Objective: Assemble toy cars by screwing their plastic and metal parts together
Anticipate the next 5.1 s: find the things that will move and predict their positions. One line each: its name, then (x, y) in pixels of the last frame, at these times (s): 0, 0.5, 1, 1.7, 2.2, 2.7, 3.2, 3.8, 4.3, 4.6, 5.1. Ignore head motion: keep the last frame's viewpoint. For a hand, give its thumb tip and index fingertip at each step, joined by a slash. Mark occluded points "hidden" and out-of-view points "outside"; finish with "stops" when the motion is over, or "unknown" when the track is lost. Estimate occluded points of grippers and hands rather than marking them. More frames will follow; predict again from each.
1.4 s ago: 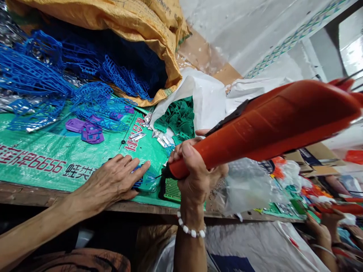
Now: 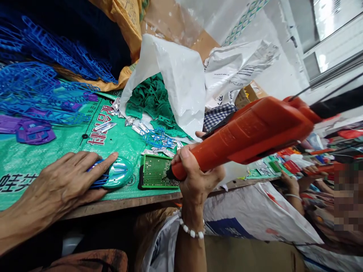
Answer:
orange electric screwdriver: (244, 134) (267, 98) hidden (188, 38) (203, 40) (265, 138) (249, 138) (254, 134) (254, 132) (250, 123) hidden
left hand: (103, 177)/(116, 158) (102, 177)/(118, 156) (108, 180)/(119, 155) (109, 180)/(120, 156) (103, 176)/(117, 157) (104, 176)/(116, 157) (105, 176)/(115, 157) (106, 176)/(115, 157) (103, 175)/(115, 157) (105, 178)/(119, 157) (113, 181)/(121, 155)
right hand: (182, 148)/(193, 137) (184, 118)/(198, 115) (109, 82)/(141, 68) (102, 93)/(136, 77) (108, 93)/(140, 105) (188, 149)/(196, 140) (185, 150)/(193, 141) (182, 148)/(192, 137) (184, 147)/(193, 138) (184, 124)/(201, 134) (115, 115)/(142, 85)

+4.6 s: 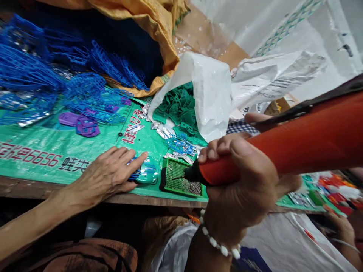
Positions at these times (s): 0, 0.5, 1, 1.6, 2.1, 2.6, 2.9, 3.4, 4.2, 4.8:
orange electric screwdriver: (306, 142) (244, 108) (231, 115) (296, 127) (298, 161) (286, 157) (283, 154) (332, 146) hidden (207, 66)
left hand: (129, 173)/(145, 156) (136, 177)/(147, 155) (137, 180)/(146, 157) (131, 173)/(145, 155) (136, 173)/(148, 156) (138, 174)/(149, 156) (135, 171)/(151, 156) (134, 170)/(148, 158) (127, 172)/(137, 163) (129, 175)/(135, 167)
right hand: (228, 135)/(243, 146) (173, 122)/(200, 100) (164, 128)/(183, 118) (195, 139)/(212, 130) (218, 158)/(238, 147) (214, 157)/(222, 150) (214, 155)/(229, 148) (229, 149)/(249, 138) (143, 102)/(174, 79) (141, 105)/(170, 77)

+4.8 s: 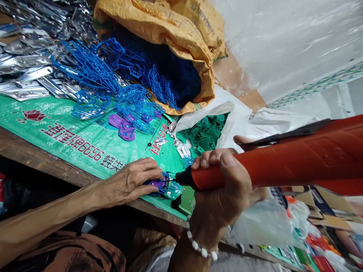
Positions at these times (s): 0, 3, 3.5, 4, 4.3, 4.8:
orange electric screwdriver: (295, 160) (303, 216) (339, 225) (300, 172) (276, 146) (261, 138)
right hand: (220, 152)/(244, 138) (238, 191)/(248, 188) (253, 193)/(271, 191) (242, 156)/(253, 141) (212, 140)/(239, 122) (203, 137)/(227, 120)

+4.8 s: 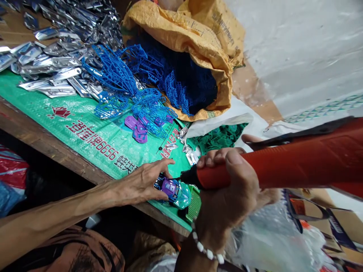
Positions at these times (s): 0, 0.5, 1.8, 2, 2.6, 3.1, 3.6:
orange electric screwdriver: (298, 162) (298, 163) (330, 192) (358, 222) (330, 256) (332, 256) (350, 267)
left hand: (167, 198)/(175, 164) (167, 199)/(175, 168) (167, 194)/(175, 170) (168, 193)/(175, 176) (168, 186)/(175, 188) (165, 191)/(174, 185) (164, 189)/(175, 186)
right hand: (228, 152)/(254, 137) (230, 151)/(257, 135) (242, 165)/(270, 152) (265, 187)/(292, 179) (255, 215)/(253, 217) (255, 215)/(254, 220) (257, 219)/(258, 226)

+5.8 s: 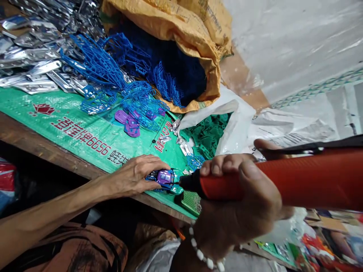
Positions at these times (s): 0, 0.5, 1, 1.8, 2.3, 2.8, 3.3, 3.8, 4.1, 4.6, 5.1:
orange electric screwdriver: hidden hidden (286, 172) (297, 174) (292, 174) (305, 96) stops
teal, blue and purple toy car: (166, 179) (165, 180) (164, 180) (165, 181) (163, 174) (146, 168) (128, 160) (136, 158) (143, 157) (146, 164) (150, 166)
small silver car part: hidden hidden hidden hidden hidden hidden hidden (160, 154) (169, 167) (162, 174) (159, 173)
left hand: (162, 185)/(170, 170) (164, 185)/(169, 176) (164, 185)/(168, 177) (164, 187)/(169, 180) (156, 179)/(165, 167) (148, 165)/(149, 152) (137, 152)/(135, 133) (139, 157)/(138, 136) (149, 162)/(138, 142) (154, 172)/(141, 150) (158, 180)/(139, 148)

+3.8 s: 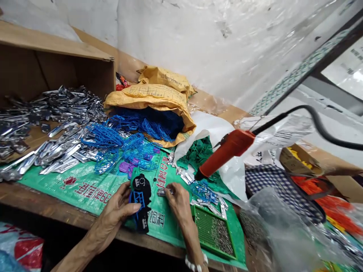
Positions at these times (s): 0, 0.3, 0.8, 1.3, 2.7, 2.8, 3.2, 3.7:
teal, blue and purple toy car: (140, 202) (146, 199) (150, 205) (154, 207) (155, 211) (156, 210) (165, 210) (169, 214)
small silver car part: (163, 192) (170, 203) (163, 211) (161, 212) (161, 218) (162, 216) (167, 209) (169, 212)
left hand: (142, 201)/(140, 181) (150, 203)/(140, 187) (157, 212)/(144, 194) (163, 220)/(142, 192) (158, 206)/(145, 192) (159, 204)/(146, 192) (158, 211)/(162, 193) (169, 213)/(168, 208)
right hand: (167, 188)/(166, 191) (175, 201)/(172, 205) (171, 208)/(166, 211) (168, 209)/(164, 214) (164, 225)/(163, 211) (165, 223)/(164, 211) (170, 218)/(168, 210) (179, 215)/(180, 199)

